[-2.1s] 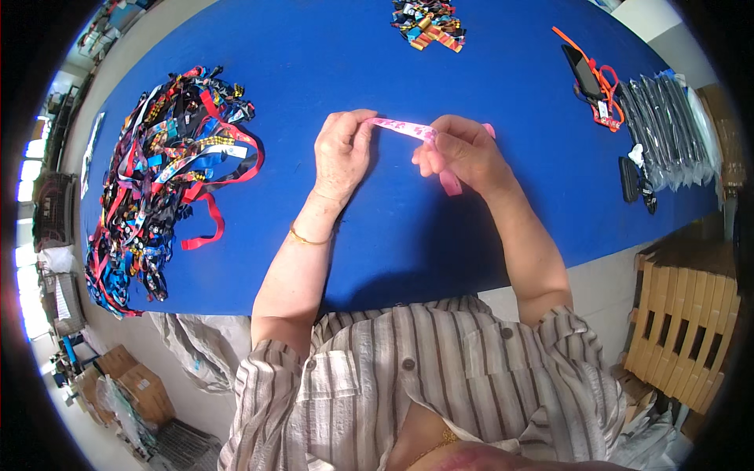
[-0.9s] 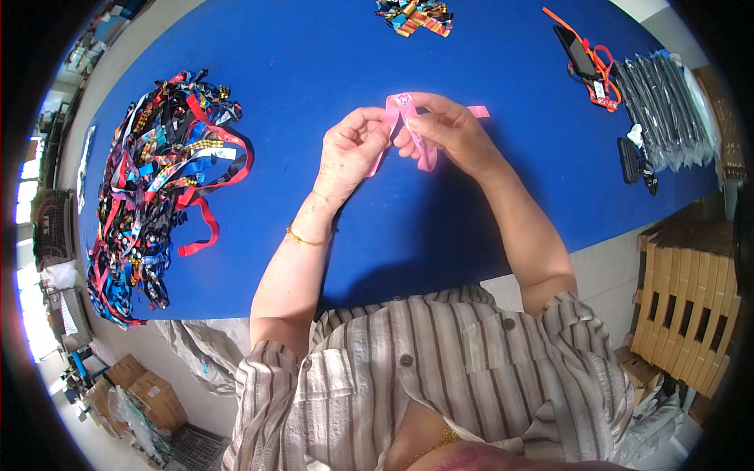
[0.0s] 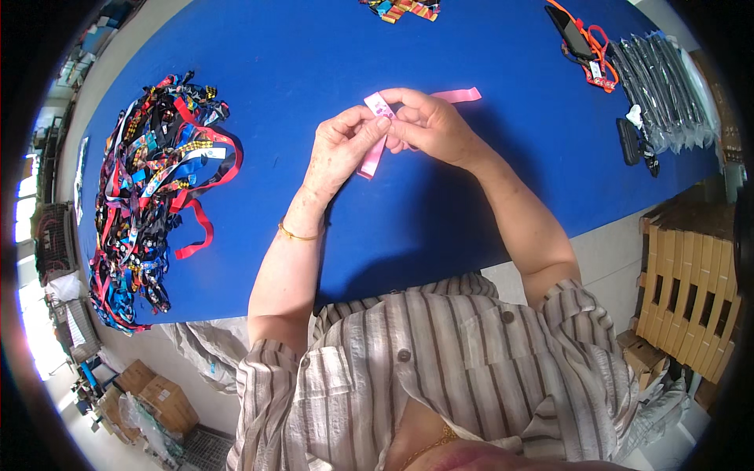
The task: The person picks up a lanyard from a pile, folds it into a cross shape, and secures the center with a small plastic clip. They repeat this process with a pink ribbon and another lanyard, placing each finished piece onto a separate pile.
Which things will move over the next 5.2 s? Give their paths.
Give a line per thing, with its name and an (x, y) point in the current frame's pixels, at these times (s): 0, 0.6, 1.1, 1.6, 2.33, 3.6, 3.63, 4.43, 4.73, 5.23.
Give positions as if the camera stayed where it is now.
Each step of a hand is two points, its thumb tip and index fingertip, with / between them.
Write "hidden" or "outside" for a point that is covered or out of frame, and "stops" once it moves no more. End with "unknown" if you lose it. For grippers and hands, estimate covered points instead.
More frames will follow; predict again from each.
pink patterned ribbon: (382, 121) (398, 141) (374, 125) (366, 118) (367, 119) (385, 135) (386, 135) (386, 130) (385, 132) (378, 128)
left hand: (386, 120)/(393, 118) (394, 130)/(399, 135) (364, 109)/(373, 118) (339, 95)/(359, 96) (335, 101)/(347, 103) (359, 112)/(373, 115) (358, 112)/(372, 116) (375, 120)/(384, 125) (378, 121)/(388, 127) (368, 113)/(380, 114)
right hand: (386, 124)/(372, 100) (391, 113)/(386, 114) (382, 133)/(384, 134) (390, 150)/(389, 138) (399, 112)/(393, 110) (406, 97)/(390, 109) (404, 98)/(389, 111) (393, 110)/(391, 108) (392, 108)/(392, 107) (387, 115)/(384, 107)

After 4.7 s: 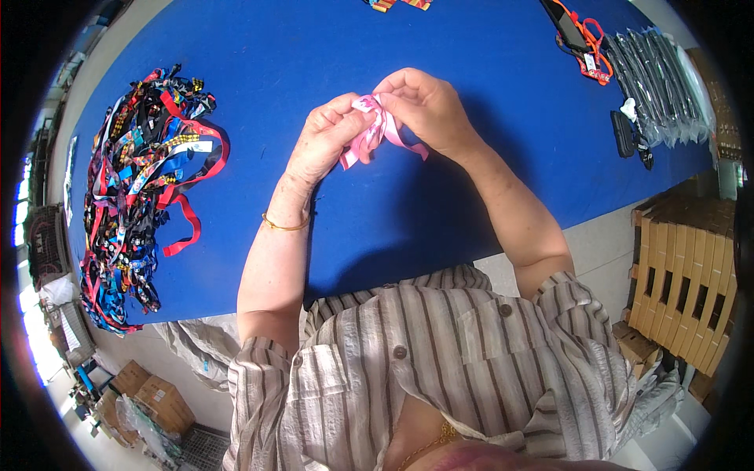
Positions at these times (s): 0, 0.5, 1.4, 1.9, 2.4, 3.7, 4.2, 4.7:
pink patterned ribbon: (376, 121) (369, 117) (359, 83) (359, 105) (360, 101) (362, 84) (364, 102) (368, 114)
left hand: (369, 110)/(379, 116) (358, 101)/(371, 103) (323, 80)/(346, 84) (326, 83)/(343, 70) (317, 77)/(331, 75) (311, 66)/(312, 71) (321, 64)/(334, 66) (351, 71)/(357, 76)
right hand: (383, 97)/(383, 95) (378, 103)/(374, 95) (410, 66)/(399, 60) (397, 78)/(389, 74) (399, 76)/(390, 71) (412, 59)/(404, 58) (400, 65)/(392, 71) (399, 70)/(388, 74)

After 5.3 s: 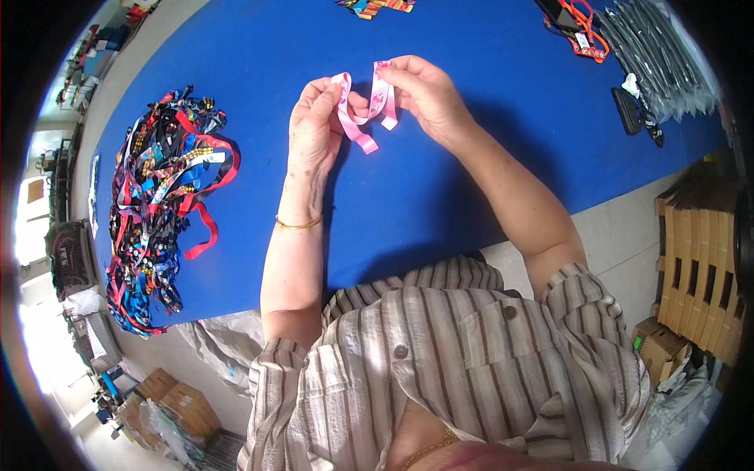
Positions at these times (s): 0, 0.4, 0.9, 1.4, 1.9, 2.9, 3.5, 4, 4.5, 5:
pink patterned ribbon: (360, 117) (355, 118) (362, 123) (363, 113) (371, 118) (362, 109) (365, 109) (368, 102) (364, 107) (360, 100)
left hand: (333, 83)/(344, 81) (336, 85)/(342, 83) (336, 86)/(350, 87) (347, 89)/(358, 99) (354, 97)/(364, 96) (340, 94)/(347, 95) (348, 99)/(353, 93) (335, 92)/(346, 85) (329, 92)/(339, 89) (348, 98)/(352, 95)
right hand: (386, 66)/(378, 72) (379, 75)/(370, 86) (380, 74)/(370, 83) (371, 88)/(366, 89) (371, 91)/(371, 96) (373, 87)/(369, 95) (368, 93)/(369, 88) (389, 70)/(391, 58) (379, 81)/(383, 68) (371, 92)/(373, 83)

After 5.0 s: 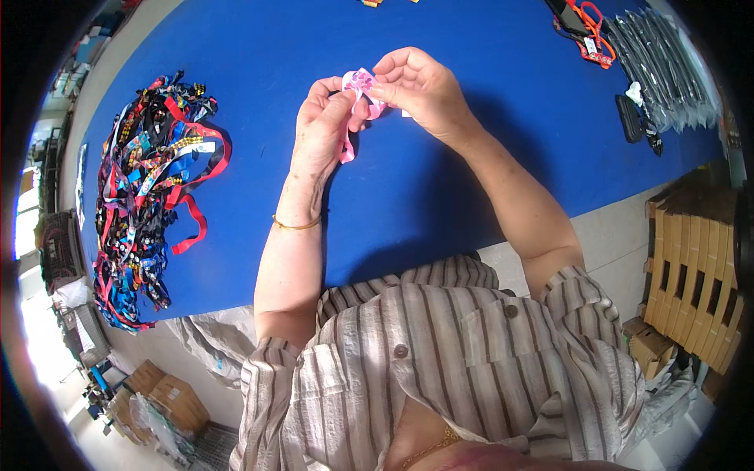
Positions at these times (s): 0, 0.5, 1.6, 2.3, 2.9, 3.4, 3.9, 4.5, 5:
pink patterned ribbon: (362, 91) (366, 100) (358, 103) (366, 98) (366, 90) (375, 98) (379, 105) (371, 81) (368, 89)
left hand: (349, 88)/(352, 85) (364, 99)/(362, 93) (353, 86)/(354, 94) (361, 102)/(350, 103) (367, 93)/(350, 97) (361, 106)/(355, 103) (368, 103)/(365, 108) (364, 95)/(358, 94) (355, 92)/(361, 78)
right hand: (374, 83)/(377, 73) (377, 98)/(375, 80) (371, 106)/(374, 101) (377, 108)/(375, 82) (373, 106)/(371, 81) (383, 74)/(374, 95) (382, 93)/(380, 102) (387, 68)/(391, 66) (386, 76)/(389, 72)

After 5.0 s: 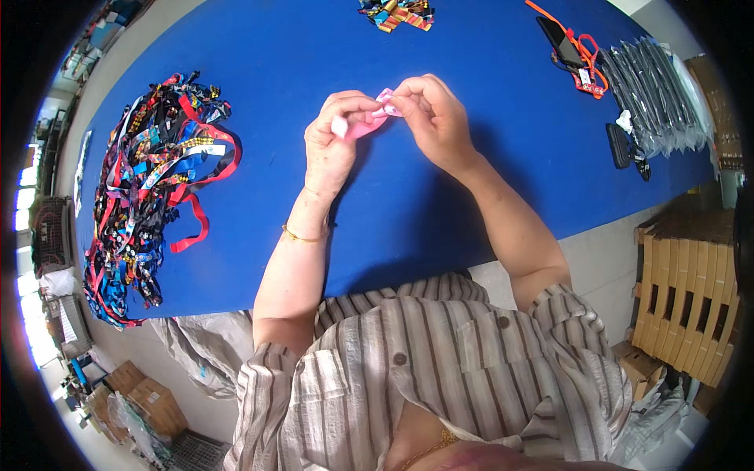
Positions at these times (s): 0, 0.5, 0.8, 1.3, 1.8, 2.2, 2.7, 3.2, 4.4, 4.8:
left hand: (367, 113)/(374, 100) (372, 115)/(373, 99) (374, 113)/(372, 95) (377, 121)/(373, 109) (381, 122)/(374, 107) (379, 120)/(372, 107) (358, 106)/(366, 107) (359, 106)/(363, 106) (355, 105)/(357, 114) (356, 105)/(357, 113)
right hand: (397, 100)/(400, 97) (404, 90)/(401, 89) (393, 97)/(389, 102) (394, 99)/(390, 101) (397, 105)/(394, 103) (392, 108)/(386, 106) (396, 97)/(391, 99) (395, 96)/(389, 97) (390, 115)/(398, 112) (394, 136)/(393, 134)

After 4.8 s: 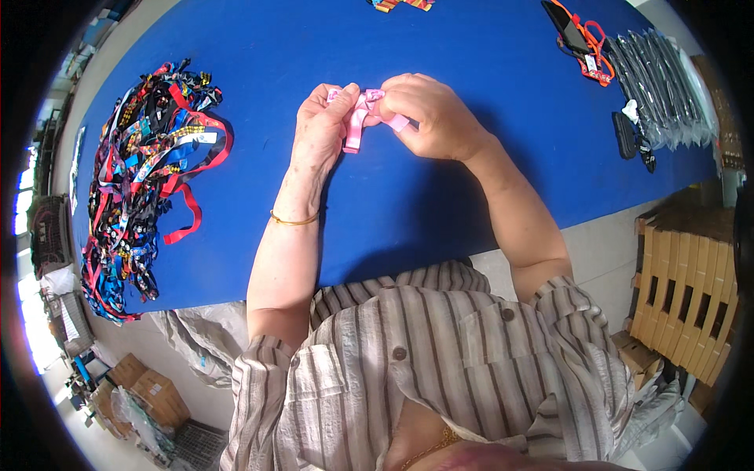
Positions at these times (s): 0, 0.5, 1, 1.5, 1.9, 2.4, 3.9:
pink patterned ribbon: (364, 102) (364, 101) (376, 101) (376, 93) (375, 100) (382, 110) (391, 113)
left hand: (351, 86)/(352, 94) (368, 91)/(358, 89) (378, 103)/(366, 89) (371, 96)/(358, 86) (358, 90)/(357, 85) (379, 101)/(367, 90) (385, 103)/(390, 100)
right hand: (391, 118)/(390, 116) (394, 100)/(393, 85) (387, 82)/(389, 91) (390, 74)/(389, 87) (388, 79)/(386, 89) (386, 81)/(387, 90) (389, 89)/(391, 92)

